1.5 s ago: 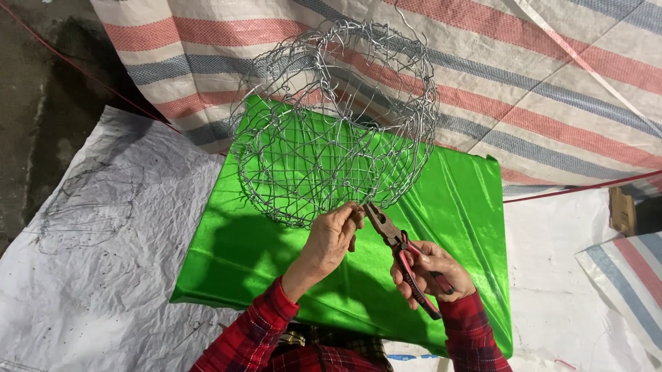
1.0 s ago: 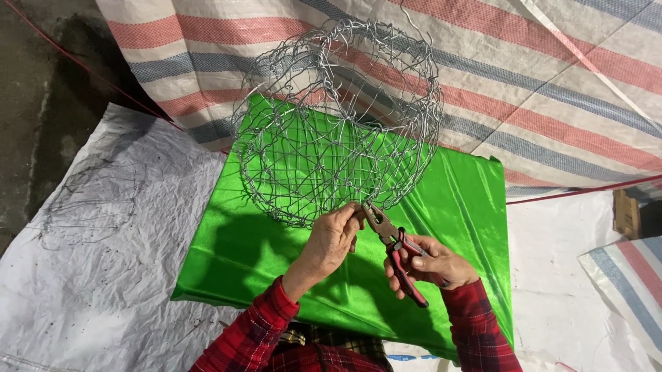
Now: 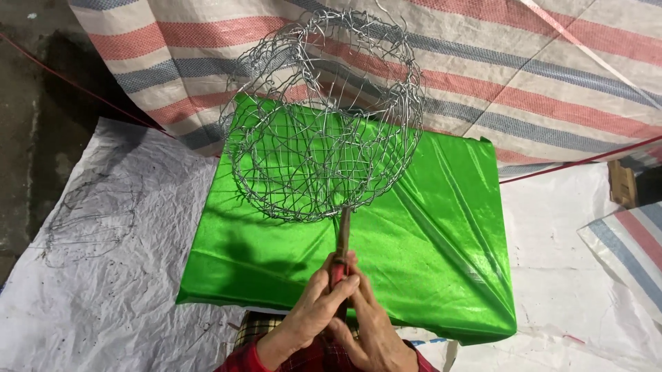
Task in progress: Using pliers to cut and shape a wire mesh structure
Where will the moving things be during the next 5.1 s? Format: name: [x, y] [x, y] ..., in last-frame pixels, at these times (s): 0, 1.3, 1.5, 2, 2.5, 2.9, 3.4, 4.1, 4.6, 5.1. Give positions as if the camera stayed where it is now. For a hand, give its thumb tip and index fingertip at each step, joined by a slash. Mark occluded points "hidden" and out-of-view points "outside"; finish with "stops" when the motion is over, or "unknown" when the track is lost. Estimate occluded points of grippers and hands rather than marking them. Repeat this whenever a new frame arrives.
red-handled pliers: [339, 265] [317, 248] [321, 253] [316, 239] [314, 224] [314, 223] [321, 213] stops
wire mesh basket: [324, 118] [324, 116] [326, 116] [323, 109] stops
left hand: [356, 280]/[360, 256] [328, 266]/[324, 275] [327, 274]/[330, 275] [319, 261]/[317, 261] [315, 241]/[309, 245] [313, 240]/[320, 243] [304, 244]/[329, 238] [317, 236]/[328, 236] [314, 234]/[334, 239] [306, 227]/[328, 238]
right hand: [331, 319]/[338, 266] [413, 134]/[417, 116] [420, 143]/[419, 125] [419, 126]/[422, 109] [414, 120]/[416, 104] [403, 122]/[420, 97] stops

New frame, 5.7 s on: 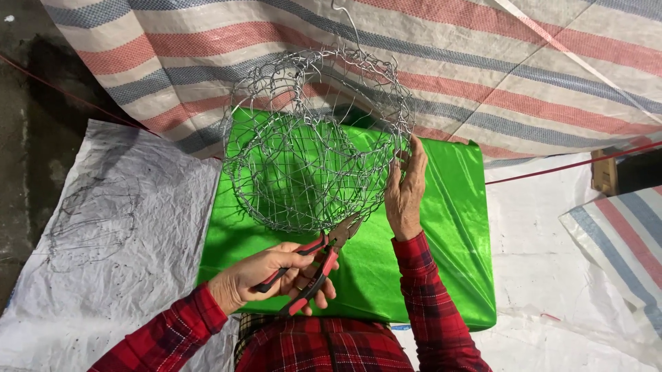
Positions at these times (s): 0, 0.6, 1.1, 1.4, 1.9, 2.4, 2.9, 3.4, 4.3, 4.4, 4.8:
red-handled pliers: [325, 250] [327, 248] [327, 249] [328, 249] [328, 250] [333, 280] [398, 278] [407, 281] [418, 253] [414, 255] [437, 226]
left hand: [313, 261]/[334, 270] [314, 259]/[336, 269] [317, 267]/[331, 270] [320, 269]/[332, 272] [319, 273]/[336, 273] [328, 304]/[338, 299] [394, 303]/[405, 296] [405, 315]/[392, 317] [287, 207]/[270, 190] [293, 212]/[276, 193] [273, 192]/[249, 172]
right hand: [398, 161]/[413, 137] [399, 162]/[412, 138] [399, 163]/[412, 138] [398, 163]/[412, 139] [398, 162]/[411, 138] [408, 184]/[431, 158] [393, 282]/[378, 269] [402, 287]/[385, 282] [410, 270]/[413, 260] [408, 274]/[402, 259] [430, 244]/[428, 230]

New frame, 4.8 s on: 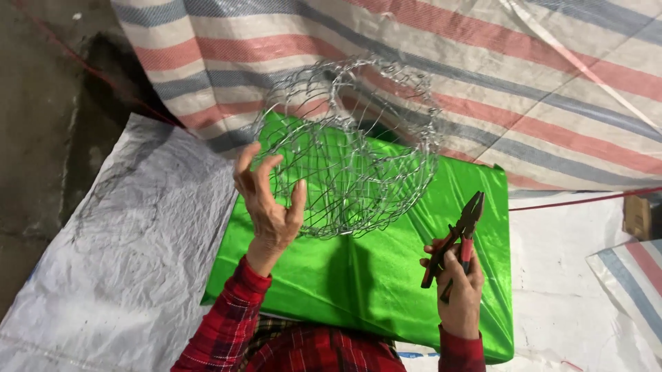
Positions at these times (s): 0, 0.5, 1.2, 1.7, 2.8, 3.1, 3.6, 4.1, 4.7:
red-handled pliers: [457, 238] [450, 236] [448, 220] [452, 225] [457, 312] [372, 314] [354, 290] [355, 283] [353, 283]
wire mesh basket: [348, 148] [354, 146] [358, 148] [377, 121] [387, 177] [384, 180] stops
left hand: [300, 180]/[280, 159] [323, 158]/[313, 158] [306, 142]/[300, 156] [300, 102]/[298, 99] [333, 117]/[333, 118] [287, 205]/[290, 197] [323, 248]/[319, 234] [328, 240]/[324, 239] [327, 241]/[326, 243]
right hand: [448, 254]/[447, 241] [442, 247]/[443, 233] [440, 227]/[442, 225] [443, 230]/[446, 228] [458, 349]/[435, 320] [393, 339]/[367, 330] [373, 309]/[348, 298] [368, 304]/[349, 288] [355, 304]/[351, 303]

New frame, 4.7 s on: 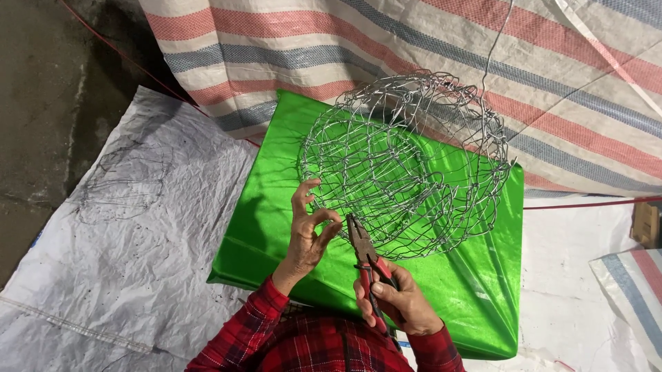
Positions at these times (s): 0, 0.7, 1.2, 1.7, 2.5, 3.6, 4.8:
right hand: [372, 287]/[366, 287] [369, 289]/[356, 275] [378, 290]/[365, 288] [375, 287]/[358, 277] [378, 288]/[361, 281] [374, 286]/[365, 285] [363, 284]/[359, 278]

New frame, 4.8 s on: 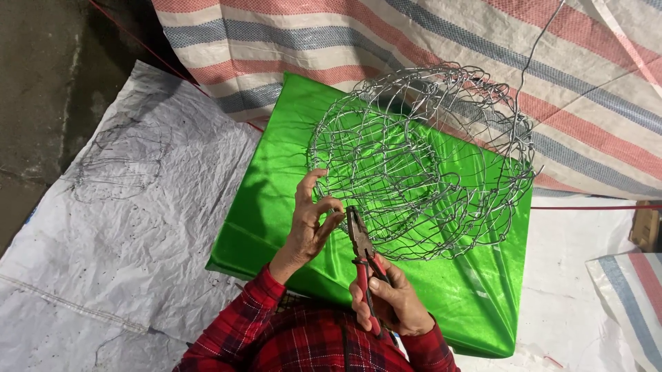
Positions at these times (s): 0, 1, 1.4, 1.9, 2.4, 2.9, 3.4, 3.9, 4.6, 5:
red-handled pliers: [365, 258] [365, 266] [363, 262] [353, 259] [353, 268] [341, 263] [342, 272] [351, 271] [356, 272] [359, 269]
left hand: [344, 212]/[343, 213] [339, 218]/[346, 207] [323, 208]/[320, 197] [337, 218]/[327, 194] [322, 214]/[322, 201] [327, 213]/[321, 201] [322, 218]/[322, 203] [335, 219]/[327, 203] stops
right hand: [369, 283]/[364, 276] [376, 291]/[358, 280] [374, 287]/[360, 282] [358, 282]/[344, 268] [360, 292]/[347, 283] [347, 288]/[333, 272] [341, 297]/[335, 289] [351, 296]/[339, 279] [361, 297]/[347, 280] [369, 294]/[354, 284]

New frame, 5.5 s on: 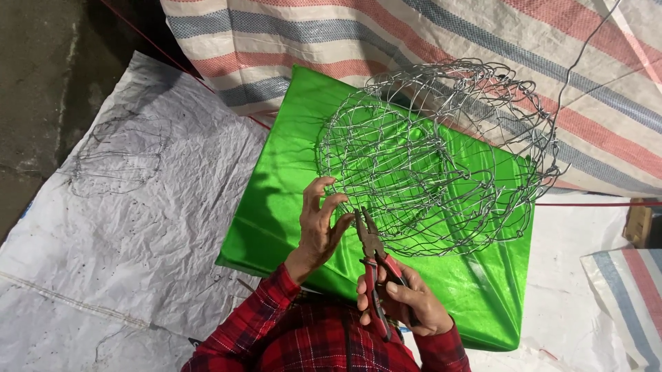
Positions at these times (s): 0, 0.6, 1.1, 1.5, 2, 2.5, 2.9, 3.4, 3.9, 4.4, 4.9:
red-handled pliers: [374, 258] [375, 260] [372, 259] [371, 261] [366, 280] [352, 262] [352, 259] [355, 261] [353, 252] [354, 251] [362, 250]
left hand: [353, 211]/[347, 201] [356, 211]/[346, 201] [356, 212]/[348, 202] [353, 212]/[347, 204] [337, 211]/[343, 200] [324, 202]/[333, 198] [332, 198]/[339, 210] [332, 201]/[337, 199] [333, 206]/[338, 203] [333, 200]/[341, 193] [337, 201]/[349, 199]
right hand: [386, 286]/[367, 269] [379, 280]/[372, 278] [372, 280]/[370, 277] [371, 281]/[366, 276] [376, 303]/[355, 286] [360, 279]/[344, 268] [358, 277]/[343, 268] [361, 284]/[344, 267] [360, 276]/[344, 260] [356, 269]/[345, 261] [363, 275]/[356, 258]

